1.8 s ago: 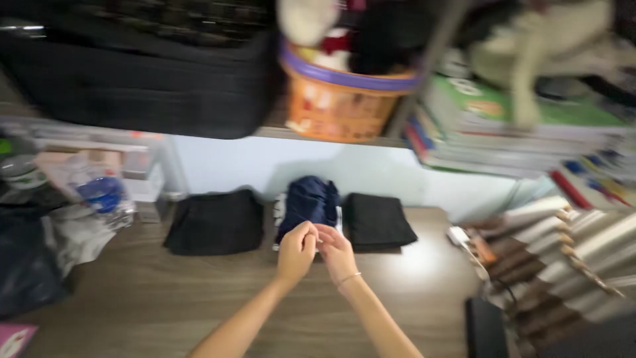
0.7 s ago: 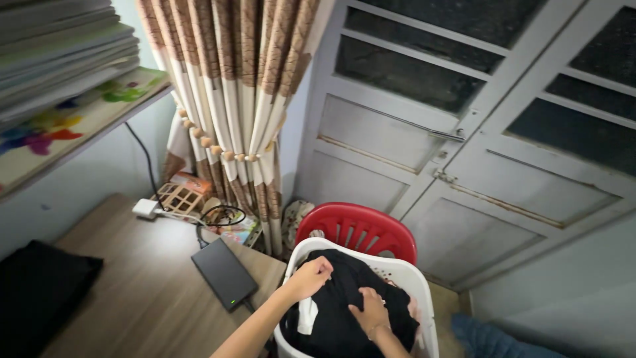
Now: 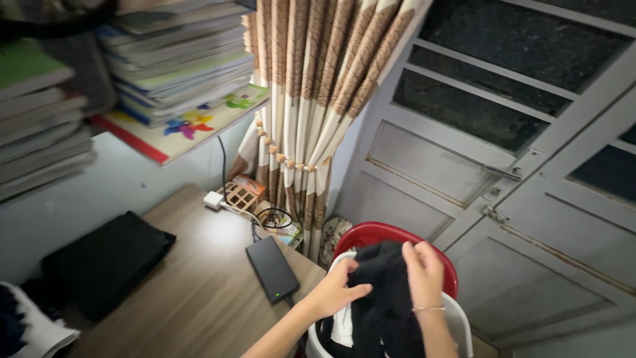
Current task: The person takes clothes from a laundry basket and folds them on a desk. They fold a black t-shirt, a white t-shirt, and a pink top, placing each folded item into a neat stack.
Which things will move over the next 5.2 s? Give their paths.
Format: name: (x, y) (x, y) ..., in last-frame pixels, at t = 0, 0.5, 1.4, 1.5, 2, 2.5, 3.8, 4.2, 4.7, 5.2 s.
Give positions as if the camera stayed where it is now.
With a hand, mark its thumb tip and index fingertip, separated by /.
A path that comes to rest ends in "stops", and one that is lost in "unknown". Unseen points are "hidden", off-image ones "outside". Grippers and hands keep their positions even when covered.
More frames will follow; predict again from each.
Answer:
black printed t-shirt: (383, 298) (286, 346) outside outside outside outside outside outside outside outside
left hand: (369, 286)/(360, 273) (337, 276)/(310, 210) outside outside outside outside outside unknown
right hand: (406, 244)/(417, 264) (359, 233)/(369, 252) (165, 236)/(162, 246) (171, 227)/(160, 228) (124, 249)/(112, 251) outside outside (165, 242)/(148, 261) (181, 260)/(183, 264) (87, 280)/(122, 301)

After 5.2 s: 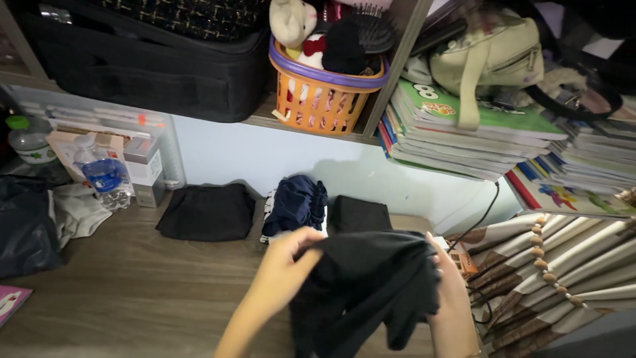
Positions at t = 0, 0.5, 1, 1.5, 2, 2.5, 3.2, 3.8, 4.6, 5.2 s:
black printed t-shirt: (363, 288) (322, 329) (338, 309) (344, 296) (325, 287) (301, 293) (282, 300) (304, 304) (291, 302) (287, 298)
left hand: (323, 248)/(332, 248) (350, 269)/(358, 274) (257, 278)/(273, 260) (285, 289)/(268, 274) (217, 232)/(203, 231) (170, 228)/(171, 231) (131, 197)/(140, 178) (153, 232)/(170, 219) (222, 245)/(220, 236) (200, 288)/(161, 282)
right hand: (425, 233)/(439, 260) (336, 301)/(338, 258) (412, 266)/(413, 280) (439, 246)/(424, 249) (427, 268)/(415, 256) (427, 286)/(438, 295) (456, 296)/(435, 285) (452, 291)/(440, 283) (365, 267)/(371, 252) (338, 315)/(350, 292)

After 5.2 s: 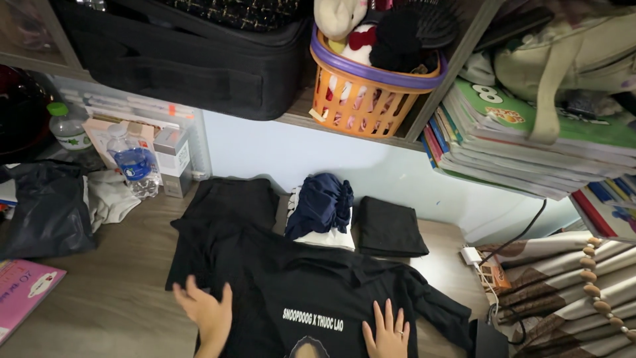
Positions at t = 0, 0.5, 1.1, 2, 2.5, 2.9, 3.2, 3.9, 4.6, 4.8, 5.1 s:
black printed t-shirt: (310, 300) (309, 301) (322, 309) (319, 305) (323, 303) (319, 307) (314, 302) (313, 314) (301, 321) stops
left hand: (226, 286)/(189, 277) (191, 244)/(192, 254) (291, 301)/(282, 278) (285, 311)/(277, 281) (283, 310)/(277, 280) (285, 309)/(278, 281) (285, 307)/(275, 291) (259, 277)/(253, 267) (242, 285)/(246, 280) (224, 272)/(223, 298) (249, 279)/(229, 281)
right hand: (363, 324)/(376, 302) (363, 324)/(375, 302) (366, 323)/(375, 303) (428, 332)/(440, 311) (489, 308)/(481, 299) (439, 296)/(425, 298) (382, 320)/(361, 314) (389, 308)/(391, 303) (416, 333)/(409, 319) (402, 330)/(390, 347) (394, 307)/(412, 323)

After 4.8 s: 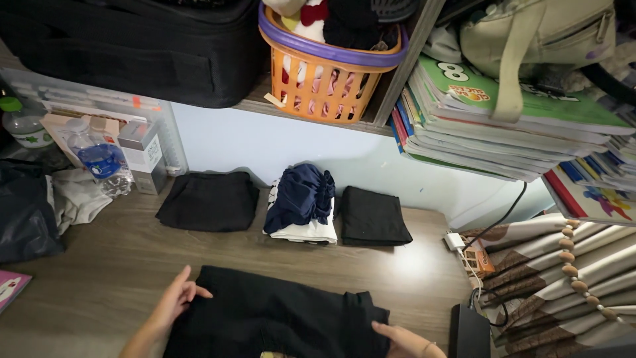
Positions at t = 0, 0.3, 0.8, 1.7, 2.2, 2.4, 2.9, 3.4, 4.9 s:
black printed t-shirt: (278, 318) (283, 316) (278, 314) (278, 309) (274, 309) (281, 308) (284, 314) (285, 314) (290, 287)
left hand: (190, 272)/(190, 298) (217, 278)/(198, 280) (201, 274)/(201, 276) (208, 270)/(192, 267) (207, 271)/(191, 268) (208, 271)/(192, 269) (206, 271)/(196, 266) (212, 273)/(197, 258) (224, 259)/(222, 242)
right hand: (373, 322)/(363, 339) (367, 299)/(385, 314) (369, 304)/(367, 310) (364, 297)/(353, 306) (354, 298)/(340, 304) (369, 291)/(365, 296) (370, 291)/(368, 296) (359, 296)/(378, 276) (368, 270)/(377, 254)

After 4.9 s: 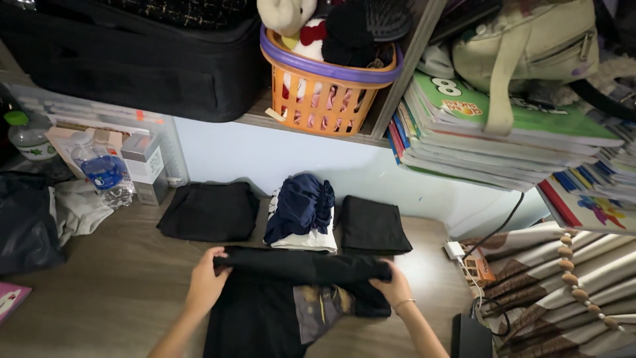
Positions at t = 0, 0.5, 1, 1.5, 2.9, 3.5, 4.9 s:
black printed t-shirt: (293, 296) (293, 260) (313, 312) (311, 283) (310, 314) (307, 317) (308, 302)
left hand: (228, 269)/(226, 252) (205, 209)/(196, 206) (182, 207)/(187, 187) (240, 220)/(233, 207) (227, 251)/(229, 241) (222, 268)/(223, 258) (247, 254)/(240, 250)
right hand: (371, 278)/(379, 262) (402, 242)/(402, 231) (456, 293)/(443, 281) (397, 272)/(399, 263) (398, 286)/(397, 276) (400, 286)/(399, 279) (370, 262)/(390, 256)

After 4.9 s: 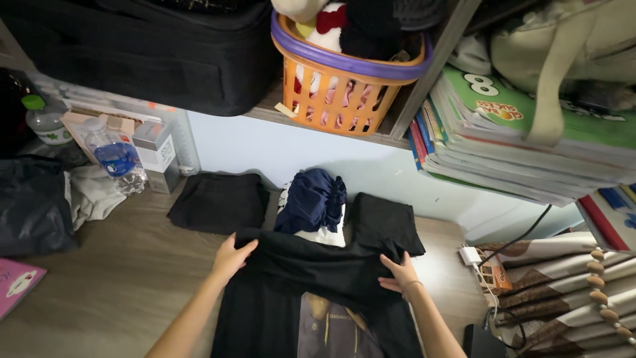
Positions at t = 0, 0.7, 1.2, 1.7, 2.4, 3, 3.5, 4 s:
black printed t-shirt: (316, 293) (309, 298) (314, 308) (317, 316) (320, 319) (320, 319) (348, 326) (357, 320)
left hand: (256, 241)/(250, 236) (254, 240)/(250, 231) (216, 280)/(229, 292) (252, 285)/(248, 289) (284, 299)/(281, 273) (253, 299)/(226, 289) (322, 278)/(322, 263) (314, 301)/(288, 283)
right hand: (381, 257)/(402, 252) (383, 282)/(390, 268) (409, 323)/(411, 315) (406, 316)/(409, 316) (356, 302)/(361, 278) (379, 311)/(391, 293) (330, 290)/(323, 285) (355, 298)/(359, 283)

